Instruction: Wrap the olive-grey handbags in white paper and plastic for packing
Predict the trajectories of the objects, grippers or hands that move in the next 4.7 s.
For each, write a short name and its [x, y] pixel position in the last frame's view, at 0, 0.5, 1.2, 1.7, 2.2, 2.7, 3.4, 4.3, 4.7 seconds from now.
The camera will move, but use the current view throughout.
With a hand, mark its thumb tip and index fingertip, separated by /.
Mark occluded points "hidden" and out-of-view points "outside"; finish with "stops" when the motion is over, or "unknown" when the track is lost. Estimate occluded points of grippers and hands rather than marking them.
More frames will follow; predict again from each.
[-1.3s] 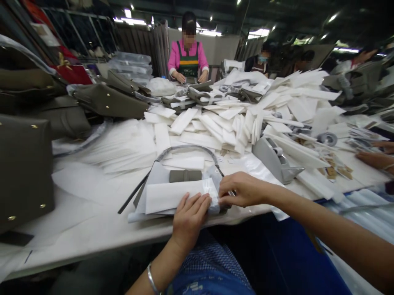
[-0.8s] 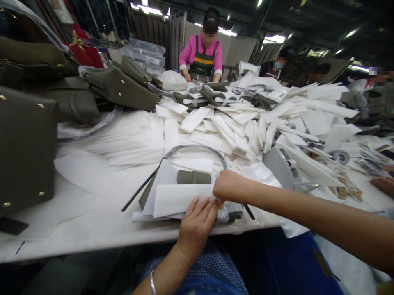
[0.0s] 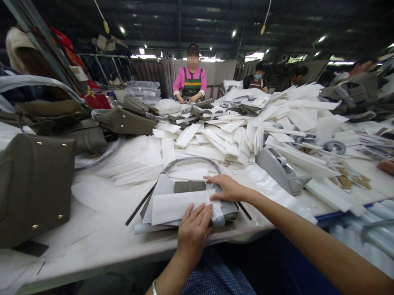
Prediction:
olive-grey handbag with white padding: [186, 203] [186, 203] [186, 203] [198, 202] [204, 205] [197, 204] [195, 193] [202, 194] [203, 197]
left hand: [207, 220]/[214, 211] [207, 226]/[214, 213] [170, 224]/[179, 205] [173, 228]/[184, 209] [181, 230]/[196, 215] [182, 225]/[195, 213] [174, 225]/[179, 208] [179, 235]/[192, 208] [165, 245]/[192, 209]
right hand: [210, 193]/[204, 179] [219, 226]/[211, 205] [222, 222]/[212, 209] [225, 238]/[217, 238] [229, 233]/[220, 234] [220, 231]/[216, 228] [199, 240]/[199, 217] [234, 199]/[236, 195] [236, 199]/[237, 197]

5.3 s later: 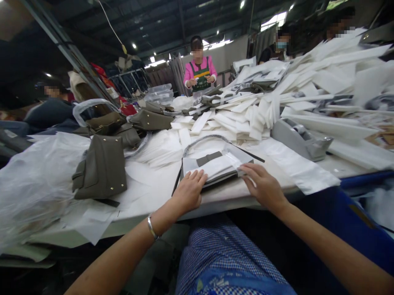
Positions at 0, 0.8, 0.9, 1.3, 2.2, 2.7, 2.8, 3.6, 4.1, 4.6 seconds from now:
olive-grey handbag with white padding: [214, 167] [206, 160] [206, 160] [204, 160] [201, 155] [201, 147] [204, 151] [217, 178] stops
clear plastic strip: hidden hidden hidden [290, 164] [246, 200] [232, 207] [229, 211] hidden hidden hidden
left hand: [198, 192]/[208, 177] [199, 183]/[198, 167] [196, 182]/[196, 167] [193, 181]/[192, 166] [192, 179]/[187, 164] [190, 174]/[182, 160] [194, 178]/[189, 164] [207, 199]/[215, 190] [211, 202]/[219, 194] [211, 203]/[218, 194]
right hand: [244, 176]/[238, 169] [221, 185]/[222, 183] [229, 182]/[226, 179] [279, 161]/[275, 161] [229, 186]/[231, 170] [203, 170]/[200, 166] [214, 166]/[209, 165] [242, 144]/[241, 146] [204, 166]/[212, 169] [207, 167]/[210, 166]

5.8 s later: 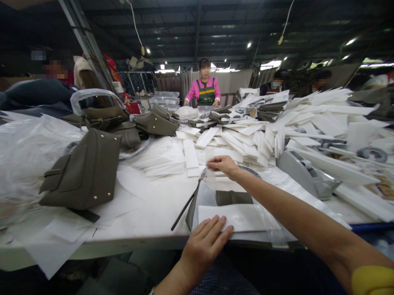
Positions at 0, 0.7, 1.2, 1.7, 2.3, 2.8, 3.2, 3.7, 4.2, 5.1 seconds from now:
clear plastic strip: [204, 174] [216, 218] [218, 230] [216, 223] [218, 212] [219, 215] [217, 213] [221, 214] [223, 228] [230, 238]
left hand: [222, 239]/[233, 228] [221, 235]/[226, 226] [209, 235]/[214, 226] [213, 236]/[220, 223] [213, 237]/[221, 224] [211, 236]/[221, 226] [209, 235]/[220, 225] [213, 227]/[222, 218] [217, 226]/[225, 215] [217, 226]/[224, 217]
right hand: [204, 165]/[208, 165] [220, 221]/[210, 219] [225, 242]/[211, 239] [223, 239]/[220, 218] [230, 236]/[219, 226] [218, 197]/[218, 195] [209, 194]/[211, 201] [242, 243]/[230, 233] [231, 247]/[222, 244] [236, 234]/[222, 236]

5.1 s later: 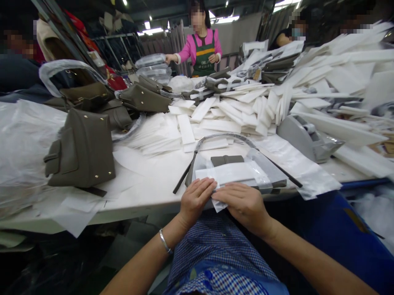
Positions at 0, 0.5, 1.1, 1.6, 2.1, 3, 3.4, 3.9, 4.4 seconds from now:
olive-grey handbag with white padding: [231, 174] [226, 172] [230, 169] [225, 172] stops
clear plastic strip: [218, 201] [213, 187] [214, 180] [211, 181] stops
right hand: [224, 197]/[211, 199] [210, 176]/[210, 178] [211, 166]/[211, 164] unknown

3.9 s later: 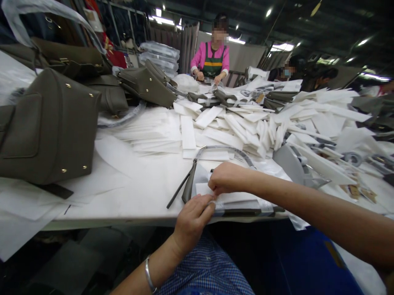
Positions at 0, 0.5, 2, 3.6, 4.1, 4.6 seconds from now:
olive-grey handbag with white padding: [229, 193] [231, 194] hidden hidden hidden [231, 175]
brown hang tag with string: hidden hidden hidden [348, 177] outside [379, 180]
right hand: [215, 194]/[218, 193] [208, 179]/[215, 172] [280, 175]/[285, 156] [344, 170]/[349, 175] outside/[390, 151] outside/[392, 160]

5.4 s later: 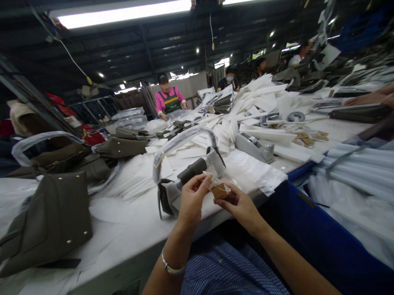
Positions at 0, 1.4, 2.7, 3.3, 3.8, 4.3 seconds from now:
brown hang tag with string: [220, 191] [219, 210] [167, 167] [178, 184] [168, 182] [169, 179]
left hand: [212, 178]/[212, 177] [214, 165]/[227, 159] [168, 169]/[169, 170] [130, 177]/[137, 181] [137, 186]/[145, 176] [133, 189]/[143, 175]
right hand: [215, 202]/[216, 182] [224, 212]/[225, 189] [166, 162]/[171, 169] [176, 185]/[176, 184] [175, 182]/[174, 175] [174, 182]/[178, 178]

